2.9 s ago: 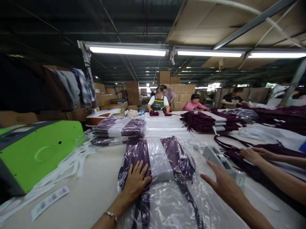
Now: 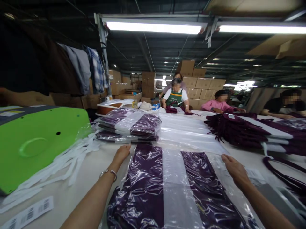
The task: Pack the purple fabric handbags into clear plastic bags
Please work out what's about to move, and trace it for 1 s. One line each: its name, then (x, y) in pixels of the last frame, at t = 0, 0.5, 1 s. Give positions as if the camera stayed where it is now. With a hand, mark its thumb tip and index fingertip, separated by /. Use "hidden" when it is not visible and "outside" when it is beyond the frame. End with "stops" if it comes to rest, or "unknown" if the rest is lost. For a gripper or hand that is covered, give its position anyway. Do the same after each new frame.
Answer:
right hand: (221, 154)/(220, 153) (204, 153)/(204, 149) (188, 159)/(191, 152)

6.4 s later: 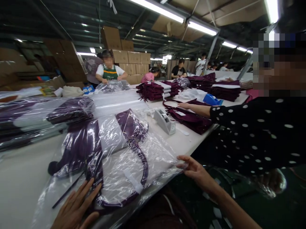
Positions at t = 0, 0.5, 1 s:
right hand: (183, 171)/(180, 158) (183, 169)/(181, 159) (184, 165)/(181, 160)

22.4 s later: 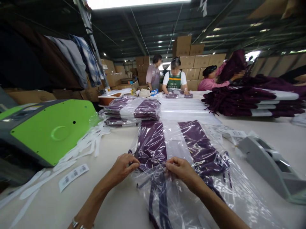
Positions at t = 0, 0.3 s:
left hand: (139, 163)/(140, 165) (136, 179)/(138, 172)
right hand: (166, 163)/(168, 168) (175, 168)/(175, 170)

